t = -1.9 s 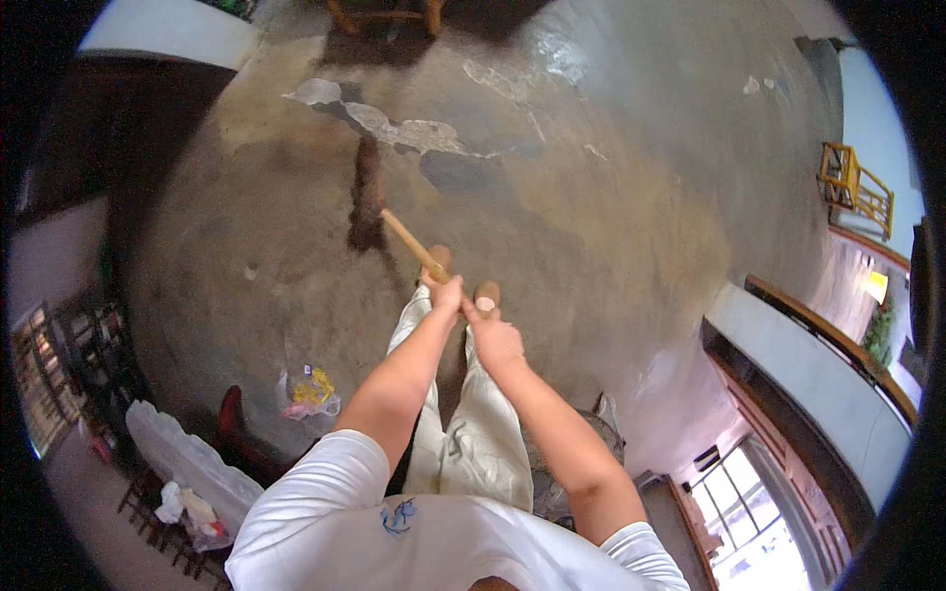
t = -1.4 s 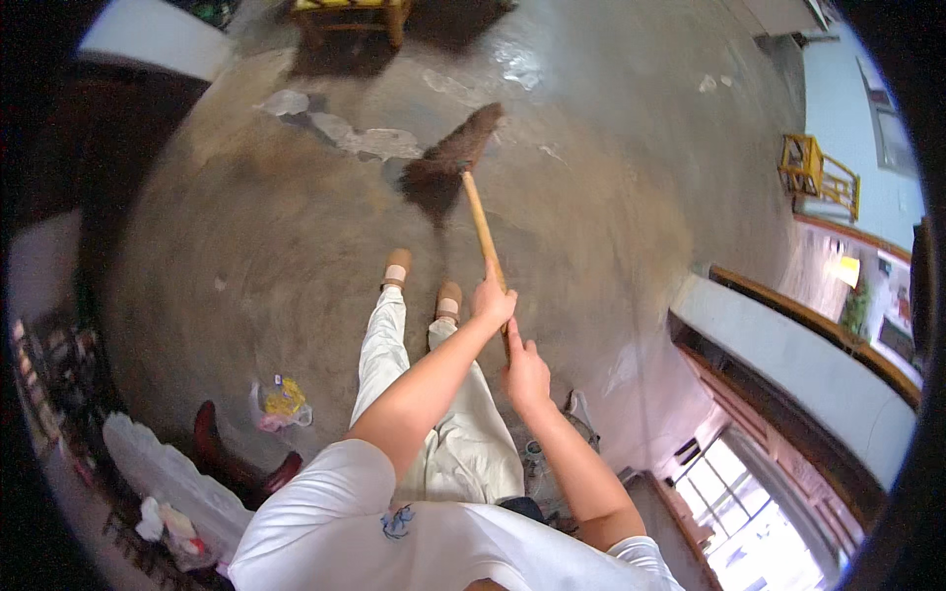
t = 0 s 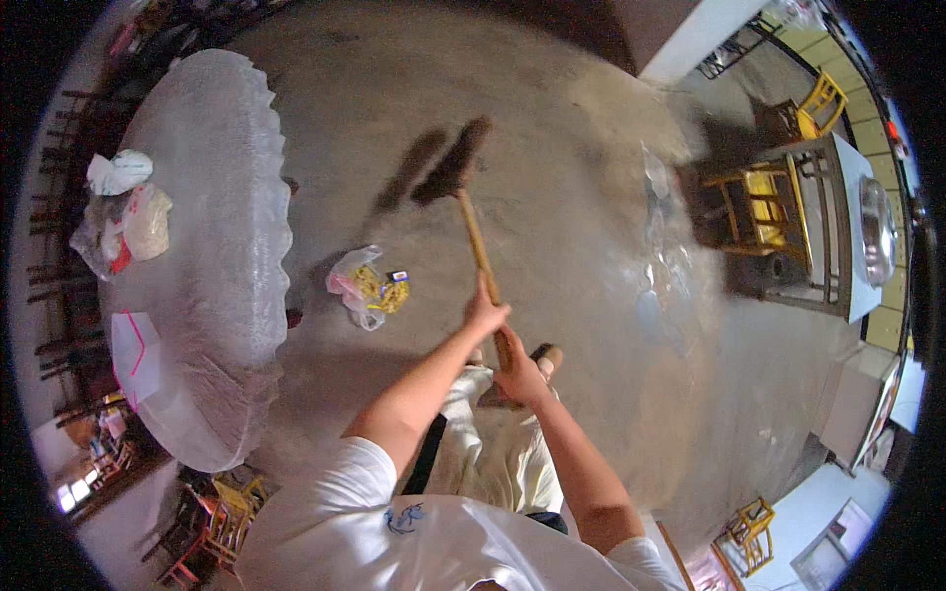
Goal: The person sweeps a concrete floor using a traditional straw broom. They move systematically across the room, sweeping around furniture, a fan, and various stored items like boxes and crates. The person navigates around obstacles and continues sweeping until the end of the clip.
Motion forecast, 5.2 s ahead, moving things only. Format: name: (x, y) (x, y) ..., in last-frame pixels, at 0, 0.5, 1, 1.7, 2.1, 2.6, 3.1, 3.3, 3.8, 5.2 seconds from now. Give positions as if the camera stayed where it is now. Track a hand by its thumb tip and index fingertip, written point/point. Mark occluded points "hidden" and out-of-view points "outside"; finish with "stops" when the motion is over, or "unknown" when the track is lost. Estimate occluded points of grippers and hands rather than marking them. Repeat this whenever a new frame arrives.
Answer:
brown straw broom with wooden handle: (471, 225) (363, 200) (499, 144) (391, 50) (412, 28) (502, 44) (395, 1) (360, 13) (441, 0) (325, 64)
left hand: (506, 308)/(479, 272) (386, 234)/(368, 226) (517, 217)/(497, 189) (400, 84)/(385, 79) (430, 66)/(418, 62) (502, 94)/(493, 79) (394, 39)/(386, 37) (367, 51)/(358, 55) (403, 33)/(414, 26) (306, 18)/(320, 33)
right hand: (501, 372)/(509, 326) (384, 254)/(383, 233) (504, 240)/(517, 223) (395, 85)/(405, 73) (418, 57)/(427, 53) (471, 78)/(494, 78) (379, 17)/(389, 14) (357, 6)/(366, 7) (369, 7)/(392, 13) (327, 56)/(329, 52)

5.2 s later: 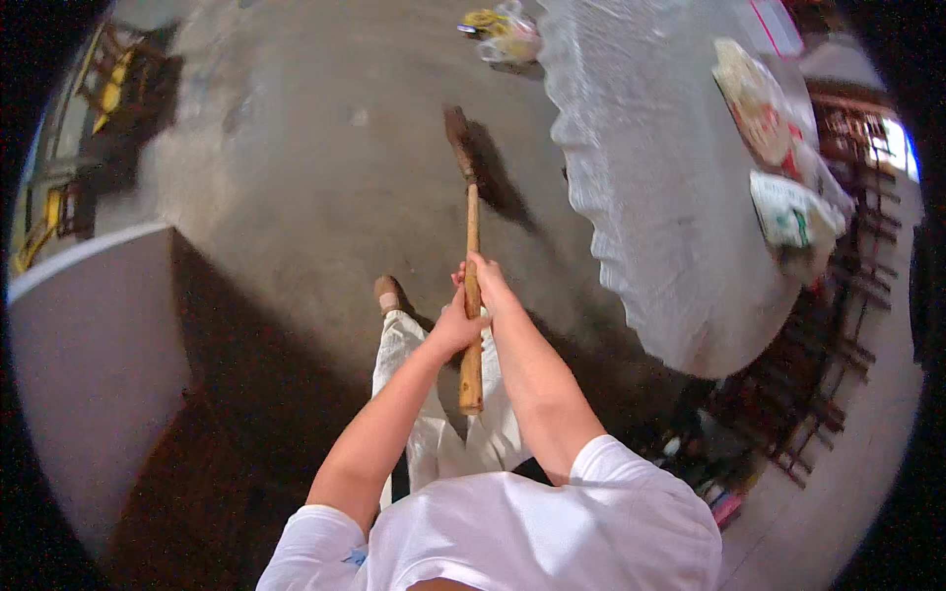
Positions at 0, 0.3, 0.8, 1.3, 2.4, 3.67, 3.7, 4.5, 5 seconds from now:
brown straw broom with wooden handle: (473, 225) (541, 292) (540, 293) (409, 174) (337, 58) outside outside outside outside
left hand: (487, 316)/(472, 285) (487, 361)/(495, 331) (469, 342)/(483, 321) (352, 261)/(358, 237) (269, 128)/(275, 110) outside outside outside outside
right hand: (471, 252)/(467, 262) (517, 307)/(511, 313) (489, 312)/(501, 309) (378, 224)/(405, 215) (300, 110)/(321, 110) outside outside outside outside

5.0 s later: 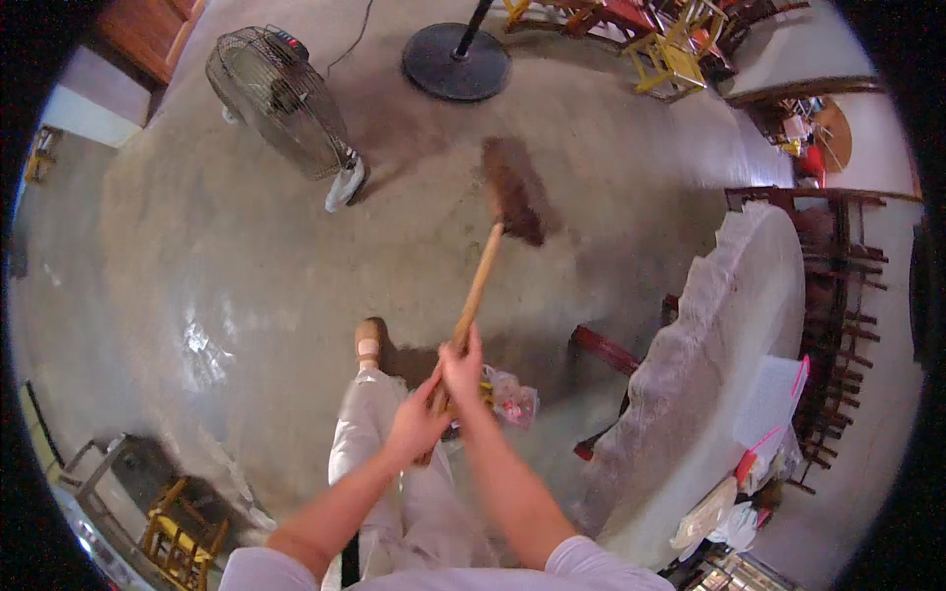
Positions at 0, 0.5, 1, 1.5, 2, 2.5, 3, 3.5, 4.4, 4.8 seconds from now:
brown straw broom with wooden handle: (485, 264) (449, 203) (427, 117) (384, 275) (410, 360) (186, 380) (177, 408) (99, 345) (82, 287) (122, 341)
left hand: (452, 407)/(443, 367) (436, 325)/(420, 294) (430, 221)/(415, 201) (418, 412)/(390, 384) (407, 454)/(400, 431) (206, 483)/(194, 456) (178, 479)/(177, 464) (104, 425)/(102, 403) (65, 381)/(67, 356) (97, 384)/(102, 374)
right hand: (447, 345)/(470, 322) (424, 285)/(441, 264) (414, 188)/(434, 169) (391, 366)/(406, 339) (409, 395)/(415, 381) (221, 422)/(234, 400) (198, 437)/(203, 427) (111, 384)/(119, 376) (85, 346)/(100, 335) (126, 360)/(142, 361)

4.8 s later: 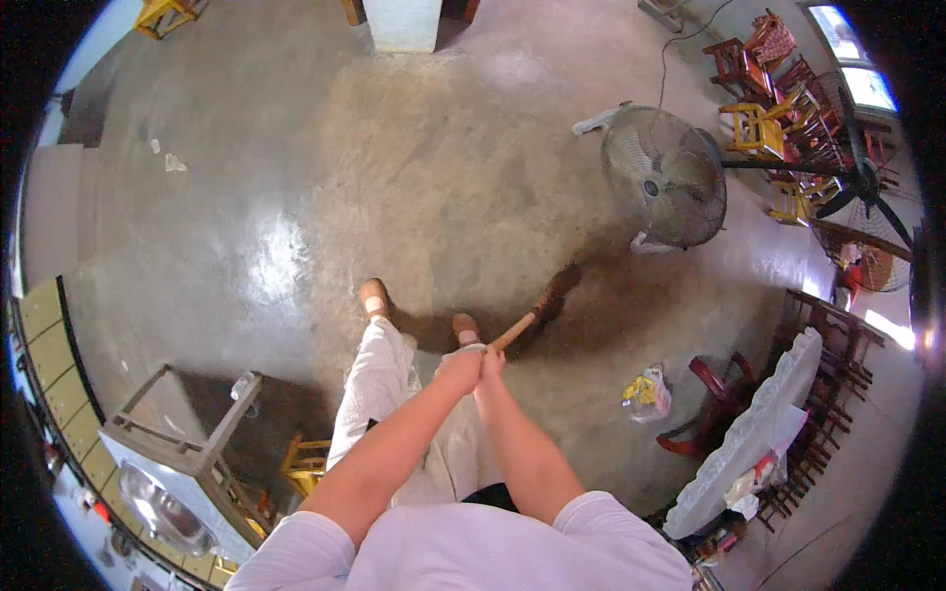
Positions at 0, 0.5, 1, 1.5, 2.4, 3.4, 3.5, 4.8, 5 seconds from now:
brown straw broom with wooden handle: (519, 327) (386, 259) (466, 401) (402, 320) (271, 218) (502, 146) (517, 145) (585, 30) (566, 8)
left hand: (472, 371)/(474, 358) (325, 364)/(336, 330) (419, 441)/(420, 430) (337, 407)/(347, 376) (209, 314)/(219, 287) (425, 234)/(436, 201) (456, 222)/(465, 195) (547, 43)/(546, 31) (535, 21)/(531, 9)
right hand: (486, 340)/(496, 341) (351, 307)/(372, 300) (433, 406)/(441, 406) (363, 351)/(381, 345) (249, 271)/(275, 266) (447, 195)/(470, 196) (472, 187)/(490, 188) (544, 42)/(557, 53) (532, 15)/(542, 29)

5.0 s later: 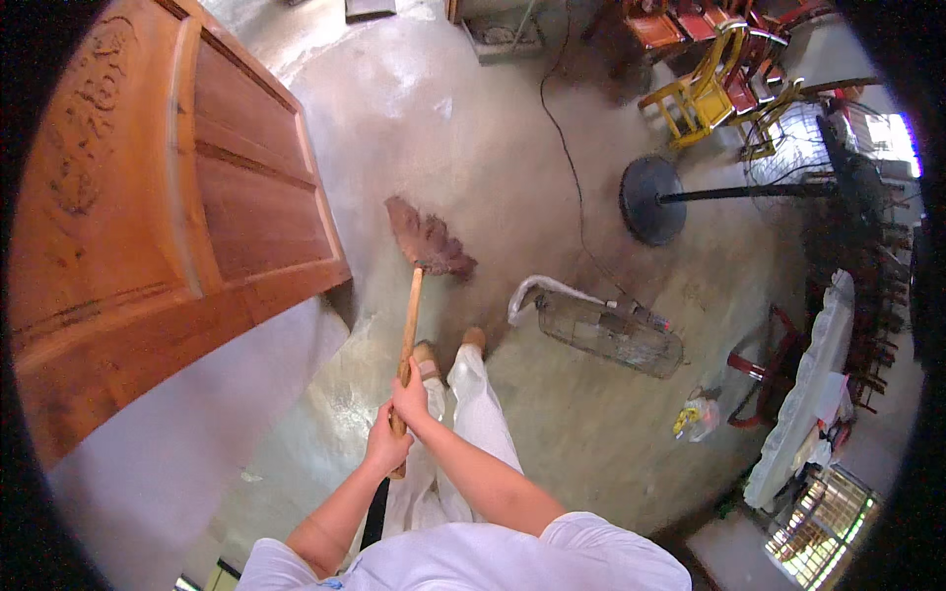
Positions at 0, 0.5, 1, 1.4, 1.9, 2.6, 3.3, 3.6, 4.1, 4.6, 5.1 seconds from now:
brown straw broom with wooden handle: (412, 304) (526, 135) (446, 166) (416, 57) (405, 139) (395, 202) (417, 287) (436, 382) (459, 365) (474, 421) (502, 500)
left hand: (406, 433)/(392, 402) (514, 223)/(500, 196) (479, 279)/(450, 257) (456, 119)/(434, 113) (497, 220)/(464, 218) (499, 277)/(464, 277) (480, 373)/(458, 361) (497, 479)/(469, 462) (528, 437)/(503, 427) (555, 488)/(528, 481) (560, 537)/(539, 532)
right hand: (395, 378)/(413, 359) (504, 186)/(522, 178) (446, 251)/(460, 232) (429, 98)/(436, 82) (449, 201)/(448, 177) (448, 263)/(444, 239) (446, 343)/(449, 319) (463, 439)/(467, 414) (492, 406)/(493, 383) (515, 462)/(513, 440) (529, 516)/(526, 500)

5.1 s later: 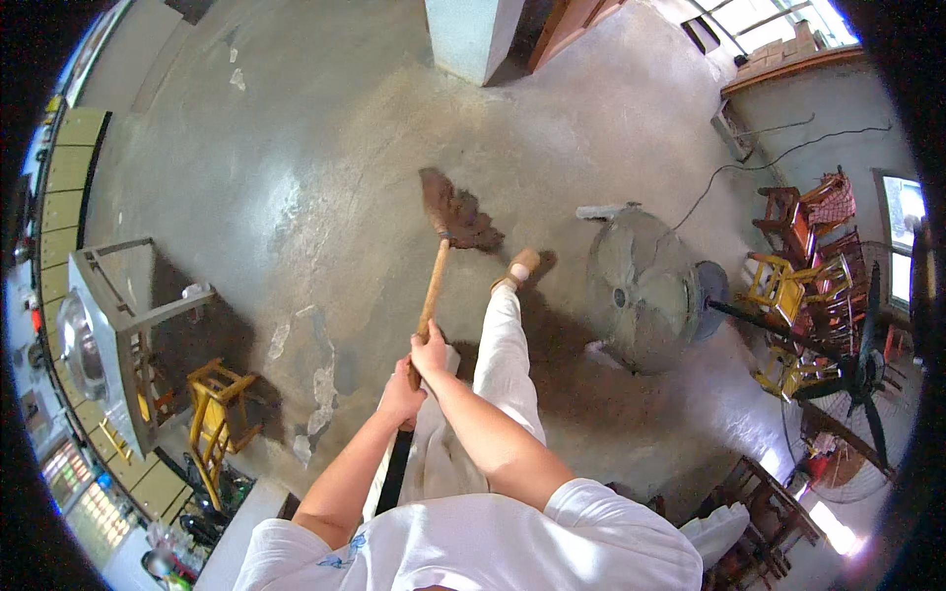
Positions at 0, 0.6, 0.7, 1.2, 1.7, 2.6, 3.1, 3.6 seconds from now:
brown straw broom with wooden handle: (436, 273) (532, 342) (507, 339) (557, 366) (466, 345) (471, 414) (430, 394) (429, 381)
left hand: (424, 388)/(413, 355) (464, 425)/(472, 396) (448, 428)/(457, 397) (496, 450)/(507, 417) (394, 425)/(405, 395) (398, 449)/(413, 436) (379, 478)/(386, 447) (349, 429)/(354, 419)
right hand: (418, 334)/(436, 317) (480, 384)/(490, 377) (463, 383)/(476, 374) (510, 401)/(523, 394) (415, 377)/(428, 369) (426, 418)/(440, 416) (400, 429)/(418, 421) (378, 396)/(404, 393)

